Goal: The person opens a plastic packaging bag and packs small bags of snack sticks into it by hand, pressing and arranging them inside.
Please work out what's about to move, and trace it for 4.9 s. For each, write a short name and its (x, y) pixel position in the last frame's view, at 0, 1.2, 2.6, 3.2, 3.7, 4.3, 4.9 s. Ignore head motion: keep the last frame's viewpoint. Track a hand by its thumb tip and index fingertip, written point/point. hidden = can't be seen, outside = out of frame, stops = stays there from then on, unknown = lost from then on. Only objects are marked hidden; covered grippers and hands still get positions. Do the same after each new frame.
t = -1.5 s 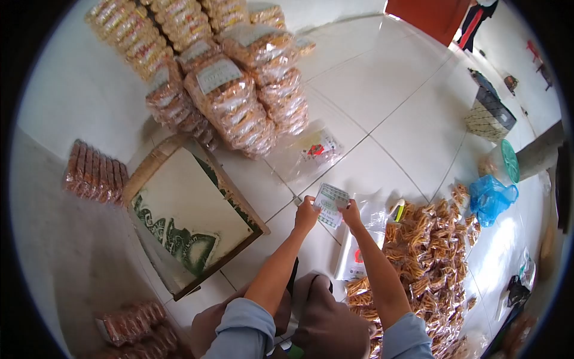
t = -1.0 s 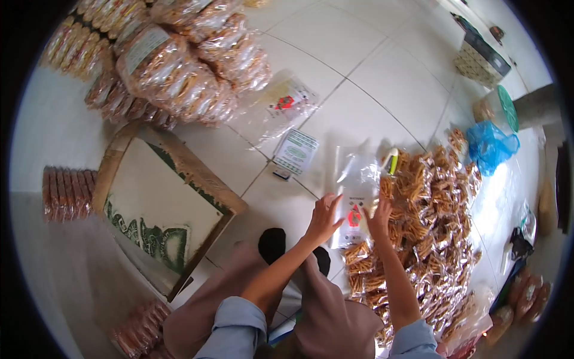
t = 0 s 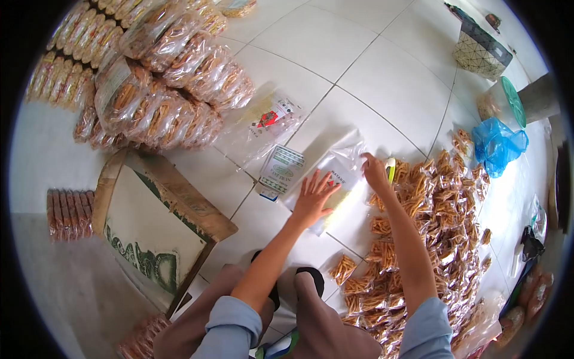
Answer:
pack of plastic bags with red logo: (328, 180) (318, 188) stops
clear plastic packaging bag: (345, 157) (354, 117) (98, 303) (108, 305) (110, 291) (81, 275) (146, 224)
left hand: (332, 210)/(340, 185) (237, 138)/(320, 128) (81, 328)/(79, 325) (86, 324)/(84, 322) (86, 306)/(83, 307) (76, 310)/(71, 309) (137, 257)/(131, 248)
right hand: (367, 164)/(360, 156) (516, 118)/(507, 63) (85, 317)/(77, 313) (87, 311)/(82, 307) (95, 300)/(91, 295) (69, 273)/(64, 277) (152, 220)/(145, 220)

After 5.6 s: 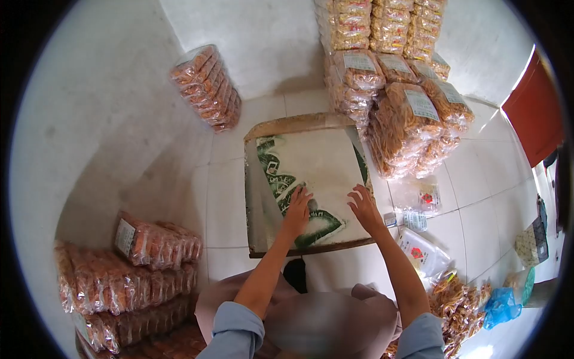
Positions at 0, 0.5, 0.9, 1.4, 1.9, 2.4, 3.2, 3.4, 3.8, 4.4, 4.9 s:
clear plastic packaging bag: (328, 184) (317, 179) stops
bunch of small snack stick packets: hidden hidden hidden hidden (433, 289) (442, 297) (446, 280) (438, 285) (434, 276) (460, 270) (467, 238)
left hand: (304, 206)/(311, 192) (374, 208)/(368, 185) (442, 278)/(446, 264) (439, 277)/(437, 272) (438, 281)/(436, 279) (434, 300)/(455, 289) (455, 280)/(454, 274) (449, 288)/(446, 284) (441, 278)/(440, 268) (468, 272)/(469, 255) (480, 238)/(477, 207)
right hand: (350, 203)/(350, 194) (398, 227)/(408, 215) (448, 302)/(449, 300) (440, 287)/(447, 289) (429, 290)/(440, 289) (445, 295)/(450, 292) (453, 294)/(455, 291) (443, 286)/(445, 283) (437, 297)/(447, 295) (484, 295)/(480, 290) (493, 255)/(493, 243)

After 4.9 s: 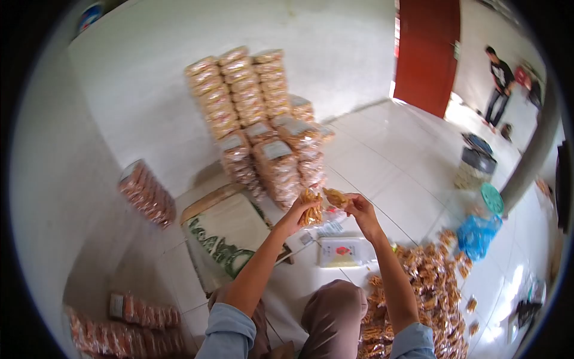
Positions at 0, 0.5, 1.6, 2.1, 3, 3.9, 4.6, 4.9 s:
bunch of small snack stick packets: (312, 208) (209, 231) (220, 251) (218, 247) (209, 229) (211, 229) (237, 239) (230, 239)
left hand: (317, 201)/(314, 187) (198, 219)/(209, 211) (222, 241)/(214, 222) (207, 226)/(220, 225) (196, 217)/(204, 217) (202, 215)/(207, 213) (229, 231)/(232, 231) (221, 232)/(226, 229)
right hand: (346, 204)/(345, 198) (212, 218)/(211, 217) (224, 251)/(217, 238) (219, 249)/(213, 236) (209, 224)/(213, 217) (204, 236)/(210, 215) (234, 247)/(234, 230) (234, 249)/(232, 231)

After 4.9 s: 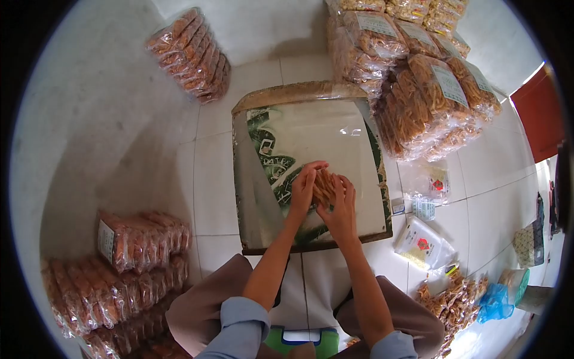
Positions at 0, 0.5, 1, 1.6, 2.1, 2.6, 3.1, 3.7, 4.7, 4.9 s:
clear plastic packaging bag: (325, 154) (325, 154) (325, 166) (331, 168) (333, 172) (335, 173) (333, 174) (329, 172) (324, 179) (322, 180)
bunch of small snack stick packets: (324, 187) (324, 188) (385, 207) (347, 216) (344, 209) (341, 188) (337, 189) (332, 178) (326, 164) (324, 165)
left hand: (313, 168)/(323, 164) (310, 165)/(315, 162) (325, 191)/(323, 187) (321, 198)/(331, 188) (330, 204)/(340, 188) (336, 220)/(341, 203) (337, 194)/(314, 172) (325, 191)/(313, 178) (320, 201)/(316, 175) (315, 182)/(302, 164)
right hand: (321, 204)/(335, 176) (320, 201)/(337, 177) (375, 215)/(400, 199) (341, 227)/(361, 207) (339, 221)/(358, 200) (337, 199)/(358, 178) (332, 202)/(350, 181) (329, 194)/(348, 173) (322, 183)/(342, 162) (320, 193)/(337, 171)

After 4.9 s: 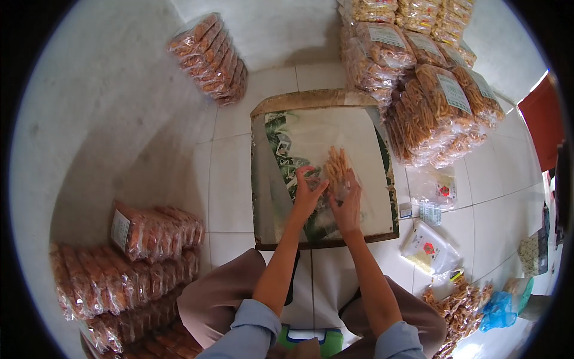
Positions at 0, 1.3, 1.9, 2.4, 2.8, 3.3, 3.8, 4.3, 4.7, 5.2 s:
bunch of small snack stick packets: (336, 166) (342, 157) (343, 158) (340, 155) (337, 155) (334, 161) stops
left hand: (327, 181)/(316, 164) (331, 196)/(325, 162) (328, 185)/(327, 163) (327, 188)/(322, 162) (324, 186)/(319, 160) (331, 182)/(321, 160) (468, 270)/(483, 254) (452, 297)/(455, 292) (448, 291)/(449, 287) (458, 285)/(455, 284)
right hand: (333, 192)/(348, 171) (335, 182)/(336, 168) (335, 185)/(345, 172) (343, 167)/(341, 171) (340, 168)/(339, 167) (356, 234)/(357, 226) (498, 300)/(502, 294) (453, 321)/(454, 318) (445, 302)/(452, 298) (460, 296)/(458, 294)

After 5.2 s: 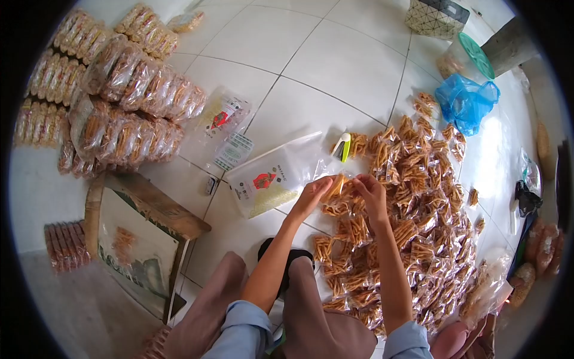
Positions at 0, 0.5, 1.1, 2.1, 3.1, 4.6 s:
bunch of small snack stick packets: (335, 188) (299, 184) (312, 189) (312, 179) (76, 326) (99, 331)
left hand: (330, 178)/(336, 173) (301, 179)/(304, 172) (309, 179)/(315, 167) (330, 189)/(304, 150) (70, 325)/(60, 300) (87, 325)/(84, 309)
right hand: (356, 179)/(355, 179) (332, 217)/(335, 196) (317, 190)/(327, 181) (357, 173)/(369, 161) (96, 342)/(57, 321) (110, 340)/(82, 327)

